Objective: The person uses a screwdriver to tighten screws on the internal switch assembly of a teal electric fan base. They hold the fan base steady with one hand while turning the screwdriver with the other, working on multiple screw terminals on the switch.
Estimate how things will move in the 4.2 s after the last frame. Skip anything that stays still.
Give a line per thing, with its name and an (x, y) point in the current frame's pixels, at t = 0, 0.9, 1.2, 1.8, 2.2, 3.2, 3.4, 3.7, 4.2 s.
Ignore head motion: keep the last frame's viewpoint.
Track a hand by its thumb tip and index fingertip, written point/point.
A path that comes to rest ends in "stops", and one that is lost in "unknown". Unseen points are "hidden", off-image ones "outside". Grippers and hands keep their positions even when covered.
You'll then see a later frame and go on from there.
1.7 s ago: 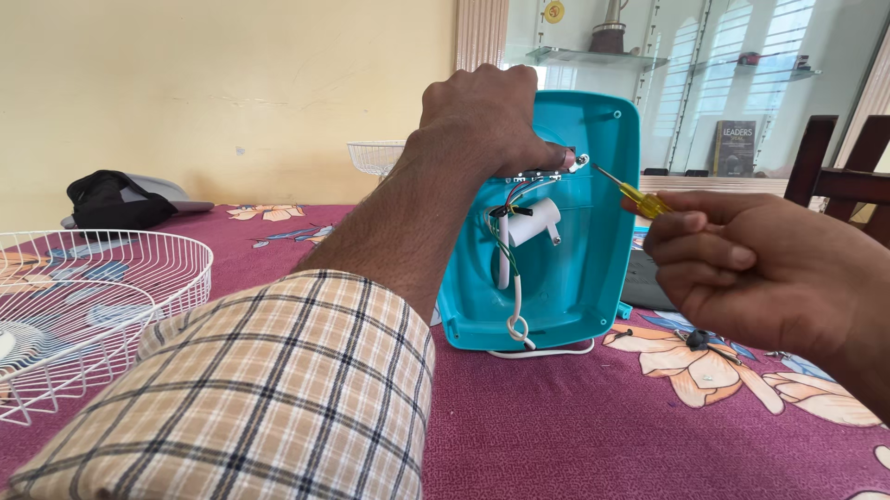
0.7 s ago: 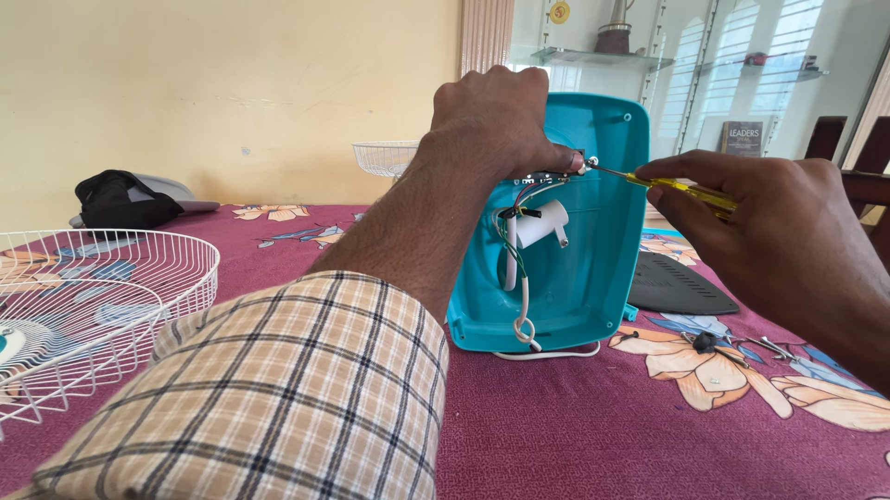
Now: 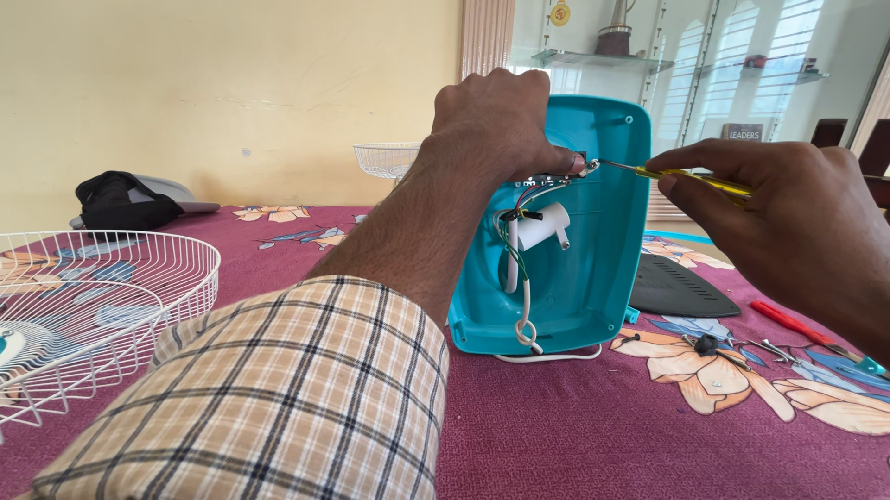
yellow-handled screwdriver: (681, 176) (647, 194) (643, 203) (676, 178) (664, 187) (643, 202) (666, 204) (676, 182) (666, 187)
left hand: (586, 172)/(527, 108) (577, 187)/(527, 108) (574, 188)/(526, 107) (579, 178)/(523, 111) (578, 181)/(523, 109) (588, 175)/(531, 108) stops
right hand: (679, 198)/(676, 186) (658, 179)/(643, 200) (686, 214)/(691, 202) (676, 192)/(668, 172) (665, 197)/(654, 187) (687, 218)/(640, 208) (694, 194)/(656, 200) (667, 196)/(662, 175) (658, 206)/(662, 186)

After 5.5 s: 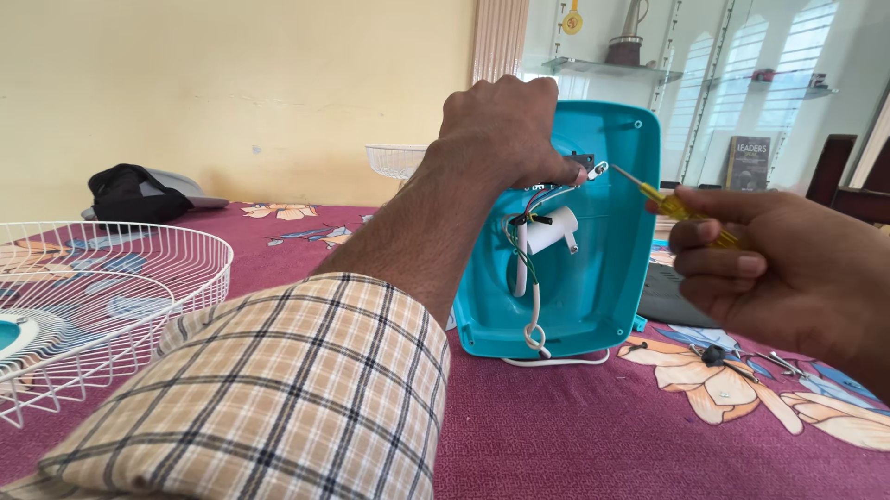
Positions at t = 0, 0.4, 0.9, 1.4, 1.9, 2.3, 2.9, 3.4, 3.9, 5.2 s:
yellow-handled screwdriver: (672, 207) (687, 196) (678, 189) (650, 183) (675, 220) (693, 210) (689, 192) (693, 190) (691, 193) (658, 204)
left hand: (584, 185)/(534, 116) (585, 188)/(538, 118) (587, 187)/(538, 116) (586, 195)/(538, 117) (533, 130)/(459, 73) (526, 184)/(462, 172) (530, 180)/(508, 185) stops
right hand: (697, 196)/(671, 206) (668, 211)/(672, 189) (659, 207)/(662, 190) (654, 193)/(649, 190) (681, 212)/(661, 213) (687, 233)/(685, 201) (677, 214)/(677, 192) (686, 211)/(682, 187) (679, 212)/(676, 187) (704, 202)/(710, 204)

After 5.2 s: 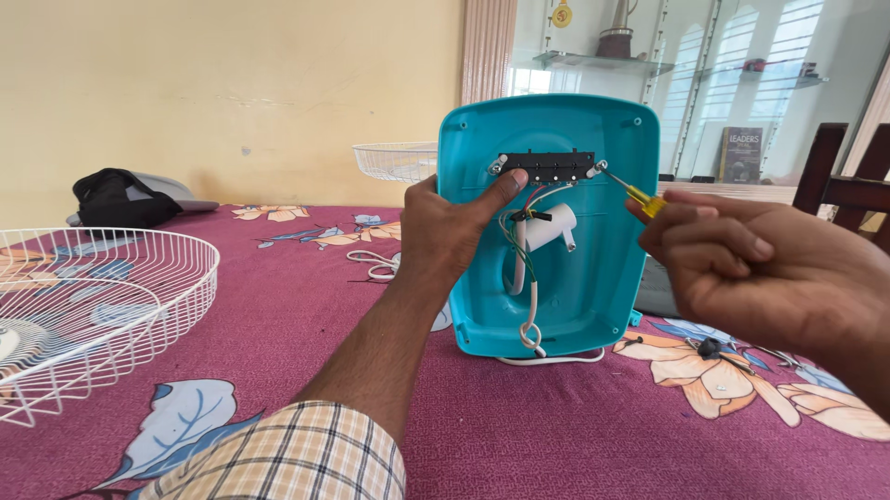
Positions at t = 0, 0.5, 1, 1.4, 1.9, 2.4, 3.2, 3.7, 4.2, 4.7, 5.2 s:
yellow-handled screwdriver: (648, 204) (698, 192) (705, 181) (682, 181) (674, 186) (642, 187) (655, 214) (683, 186) (676, 189) (656, 182) (652, 201)
left hand: (519, 182)/(496, 187) (526, 178)/(455, 151) (525, 184)/(498, 176) (524, 182)/(496, 178) (525, 184)/(501, 177) (530, 186)/(497, 181) (526, 186)/(501, 181) (522, 186)/(497, 185) stops
right hand: (694, 201)/(699, 204) (696, 212)/(688, 186) (702, 203)/(693, 180) (674, 204)/(671, 190) (666, 204)/(663, 192) (651, 193)/(649, 204) (690, 212)/(650, 217) (674, 207)/(673, 184) (665, 206)/(667, 192) (663, 193)/(660, 188) (676, 182)/(649, 198)

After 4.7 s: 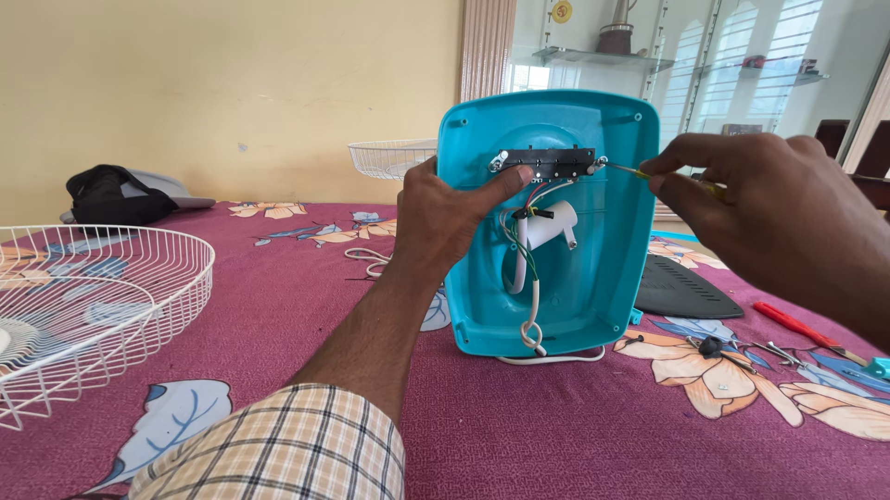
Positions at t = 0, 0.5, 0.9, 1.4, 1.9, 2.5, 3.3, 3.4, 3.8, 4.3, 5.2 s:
yellow-handled screwdriver: (659, 176) (655, 196) (645, 212) (685, 184) (681, 173) (665, 176) (665, 206) (687, 204) (680, 184) (678, 180) (644, 185)
left hand: (525, 182)/(495, 179) (524, 183)/(495, 178) (525, 180)/(501, 176) (521, 181)/(498, 177) (523, 180)/(500, 176) (524, 181)/(498, 175) (520, 176)/(480, 158) (518, 173)/(455, 145) (530, 165)/(437, 114) (529, 173)/(485, 146) (532, 178)/(501, 160)
right hand: (667, 188)/(663, 183) (680, 176)/(652, 192) (678, 209)/(638, 214) (672, 206)/(670, 185) (663, 197)/(654, 175) (678, 165)/(659, 184) (696, 186)/(670, 200) (697, 183)/(666, 200) (669, 203)/(663, 185) (666, 201)/(660, 184) (647, 195)/(647, 184)

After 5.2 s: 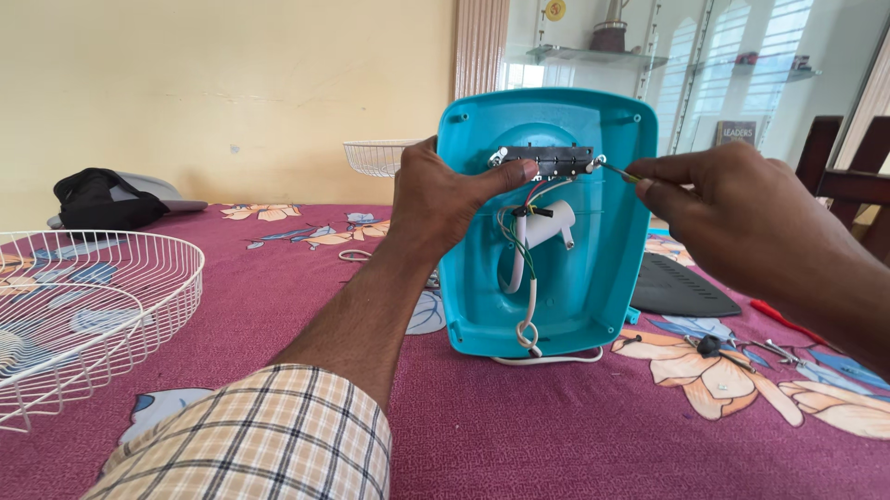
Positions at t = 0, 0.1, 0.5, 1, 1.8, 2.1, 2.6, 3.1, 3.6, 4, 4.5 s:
yellow-handled screwdriver: (640, 181) (637, 175) (647, 194) (651, 192) (674, 172) (673, 170) (668, 165) (636, 175) (642, 191) (644, 199) (658, 211)
right hand: (643, 191)/(643, 180) (644, 187)/(636, 181) (665, 176)/(629, 192) (690, 193)/(639, 192) (659, 181)/(664, 174) (664, 180)/(663, 172) (659, 179)/(658, 170) (642, 177)/(645, 201) (678, 179)/(661, 189) (676, 187)/(644, 196) (677, 186)/(655, 209)

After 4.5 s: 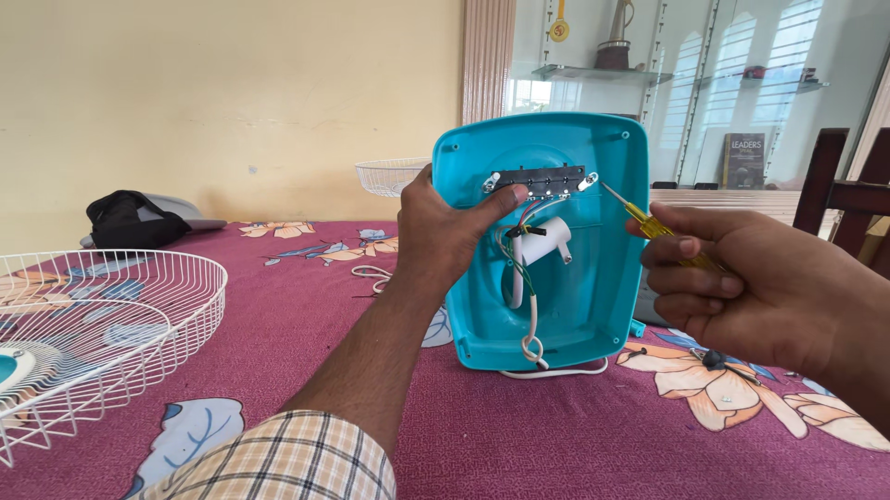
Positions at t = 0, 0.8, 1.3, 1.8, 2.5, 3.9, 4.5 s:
yellow-handled screwdriver: (658, 232) (719, 239) (672, 219) (667, 209) (665, 197) (633, 214) (643, 222)
left hand: (522, 197)/(486, 173) (551, 173)/(446, 83) (569, 195)/(497, 124) (564, 194)/(496, 114) (563, 196)/(496, 119) (561, 192)/(498, 131) (554, 192)/(494, 134)
right hand: (675, 208)/(655, 230) (719, 257)/(712, 225) (667, 238)/(668, 212) (661, 229)/(655, 207) (658, 223)/(652, 205) (647, 196)/(641, 212) (668, 208)/(657, 223)

